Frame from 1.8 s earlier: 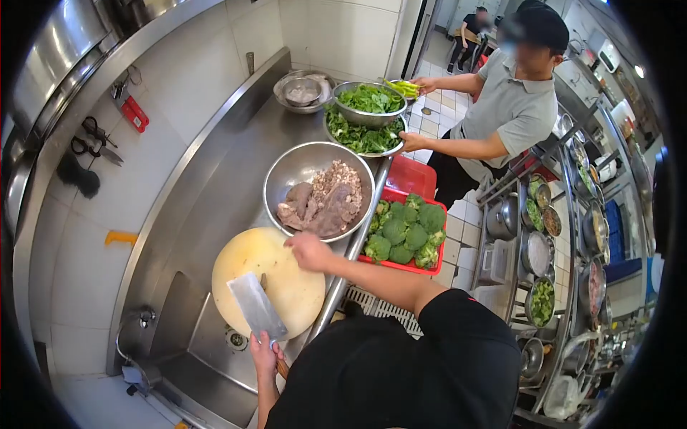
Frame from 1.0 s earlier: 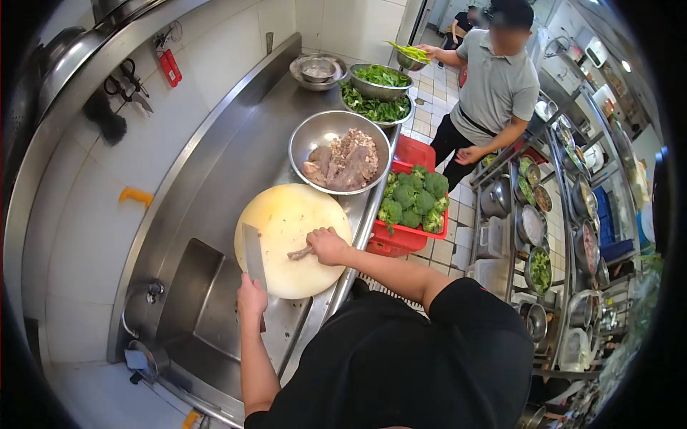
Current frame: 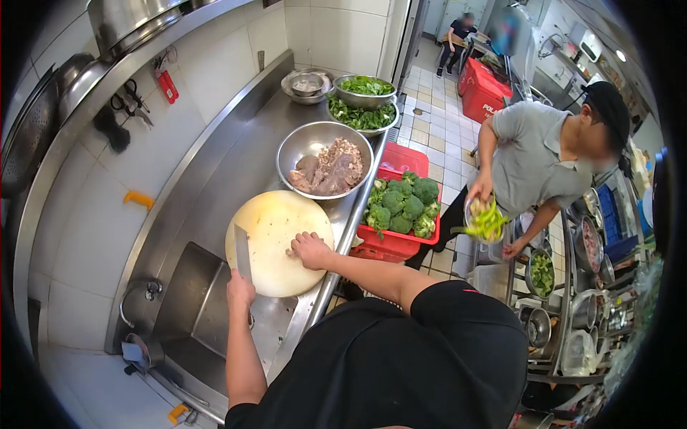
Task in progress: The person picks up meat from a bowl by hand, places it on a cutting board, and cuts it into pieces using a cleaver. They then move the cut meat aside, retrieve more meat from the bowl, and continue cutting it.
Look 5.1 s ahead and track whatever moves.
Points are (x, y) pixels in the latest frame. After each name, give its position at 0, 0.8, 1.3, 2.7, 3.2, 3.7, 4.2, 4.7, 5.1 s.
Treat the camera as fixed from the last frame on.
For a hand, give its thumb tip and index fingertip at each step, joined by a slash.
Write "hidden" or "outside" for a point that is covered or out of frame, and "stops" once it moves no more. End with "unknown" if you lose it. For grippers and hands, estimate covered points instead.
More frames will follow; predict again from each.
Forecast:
steel cleaver with wooden handle: (244, 261) (273, 262) (292, 266) (295, 261) (293, 249) (291, 249) (288, 256) stops
left hand: (245, 279)/(237, 272) (272, 281)/(265, 279) (291, 287)/(285, 287) (295, 285)/(290, 286) (293, 271)/(287, 272) (292, 272)/(285, 273) (290, 278)/(284, 278) stops

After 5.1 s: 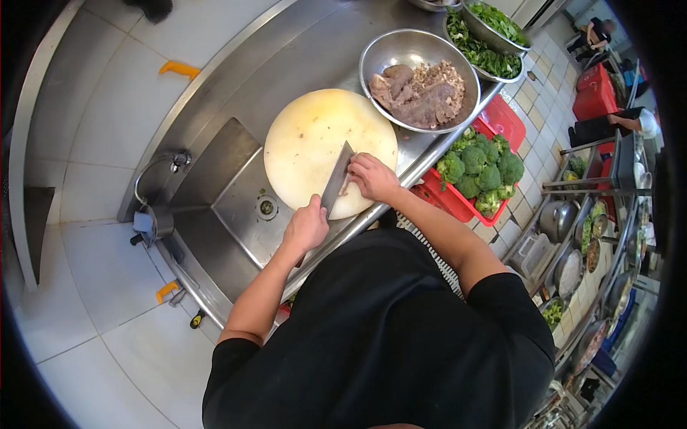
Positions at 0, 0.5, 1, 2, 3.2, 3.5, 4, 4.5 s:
steel cleaver with wooden handle: (334, 184) (341, 167) (341, 173) (331, 188) (335, 181) (336, 183) (324, 217) (317, 226)
left hand: (324, 210)/(316, 207) (332, 189)/(325, 182) (330, 195)/(322, 188) (321, 213)/(313, 210) (327, 209)/(320, 205) (329, 209)/(321, 205) (315, 244)/(308, 239) (306, 253)/(298, 248)

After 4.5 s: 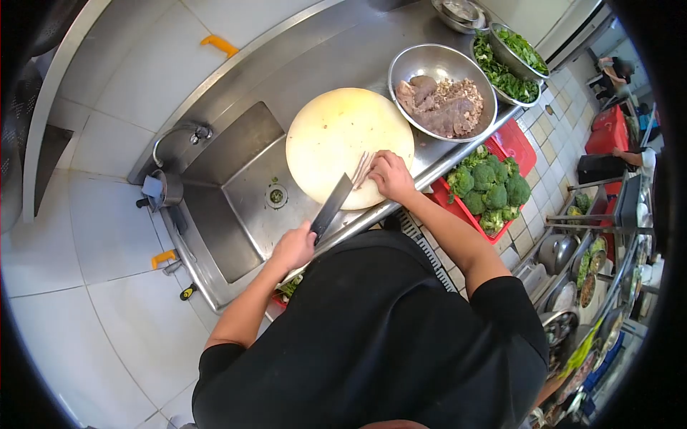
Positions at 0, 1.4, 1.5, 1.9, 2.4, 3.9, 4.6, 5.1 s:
steel cleaver with wooden handle: (328, 211) (331, 177) (336, 172) (335, 171) (335, 177) (342, 189) (348, 180) (348, 188)
left hand: (314, 235)/(307, 229) (321, 198)/(316, 197) (324, 198)/(318, 196) (324, 197)/(318, 196) (321, 200)/(314, 196) (333, 210)/(326, 206) (337, 204)/(331, 201) (340, 212)/(332, 208)
right hand: (371, 177)/(370, 165) (352, 177)/(353, 168) (354, 176)/(355, 168) (355, 173)/(352, 170) (353, 172)/(353, 169) (359, 176)/(360, 174) (366, 178)/(365, 174) (366, 180)/(367, 177)

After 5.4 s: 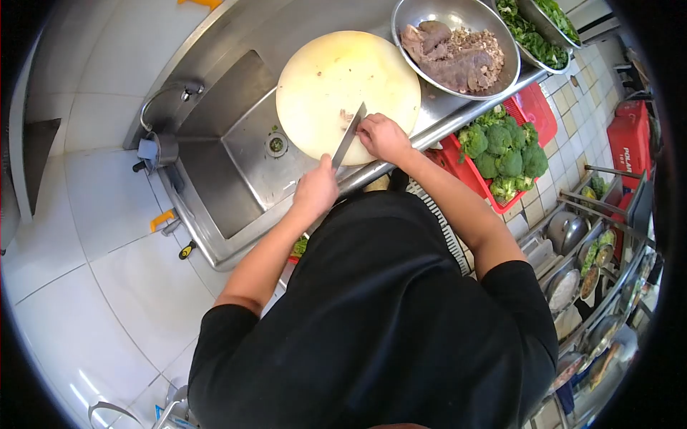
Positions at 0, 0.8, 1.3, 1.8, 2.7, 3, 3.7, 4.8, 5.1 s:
steel cleaver with wooden handle: (345, 144) (348, 138) (336, 136) (337, 141) (336, 136) (336, 134) (337, 152) (348, 140) (356, 135)
small strip of cooked meat: (357, 130) (367, 134) (354, 134) (354, 133) (358, 131) (357, 132) (342, 120) stops
left hand: (333, 174)/(324, 171) (338, 162)/(330, 158) (324, 164)/(317, 158) (326, 171)/(319, 166) (325, 160)/(318, 157) (326, 162)/(319, 159) (324, 181)/(318, 178) (334, 170)/(326, 166) (343, 163)/(336, 158)

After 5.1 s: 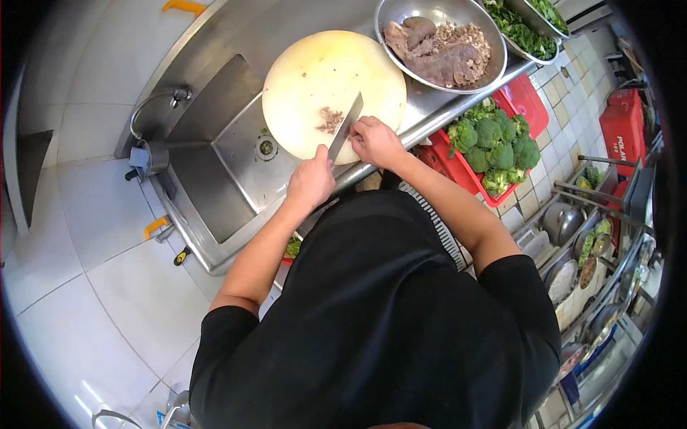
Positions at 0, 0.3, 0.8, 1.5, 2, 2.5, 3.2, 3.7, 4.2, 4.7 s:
steel cleaver with wooden handle: (341, 134) (345, 138) (346, 142) (343, 155) (273, 142) (332, 131) (411, 11) (314, 120) (312, 117) (295, 116)
small strip of cooked meat: (332, 120) (333, 121) (337, 122) (337, 122) (343, 126) (343, 112) hidden hidden hidden hidden
large chunk of cooked meat: (448, 63) (448, 63) (448, 63) (448, 63) (448, 63) (448, 63) (448, 63) (437, 65) (433, 48) (338, 42)
left hand: (329, 163)/(322, 158) (333, 170)/(325, 166) (329, 172)/(322, 167) (327, 180)/(320, 173) (267, 150)/(270, 146) (339, 155)/(340, 155) (402, 36)/(393, 33) (308, 142)/(300, 138) (305, 148)/(299, 139) (289, 132)/(287, 125)
right hand: (356, 140)/(357, 136) (360, 140)/(359, 136) (367, 142)/(366, 139) (374, 144)/(370, 141) (360, 138)/(369, 116) (327, 113)/(347, 94) outside (446, 74)/(441, 50) (455, 67)/(448, 50) (349, 65)/(345, 29)

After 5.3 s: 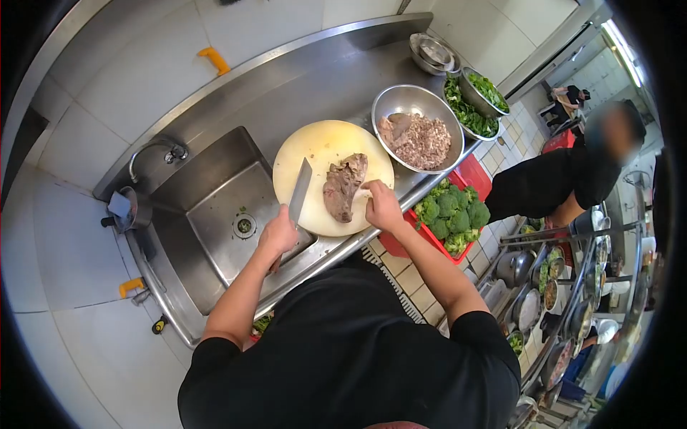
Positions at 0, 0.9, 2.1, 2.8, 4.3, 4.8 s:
steel cleaver with wooden handle: (297, 198) (299, 195) (301, 188) (286, 194) (319, 179) (325, 172)
large chunk of cooked meat: (343, 187) (335, 139) (336, 177) (335, 174) (337, 181) (338, 182)
left hand: (291, 224)/(286, 214) (294, 218)/(287, 210) (296, 214)/(288, 200) (282, 209)/(280, 209) (317, 192)/(314, 193) (323, 183)/(320, 185)
right hand: (371, 202)/(365, 187) (342, 128)/(339, 111) (337, 192)/(341, 180) (339, 188)/(347, 162) (335, 183)/(347, 158) (332, 185)/(349, 159)

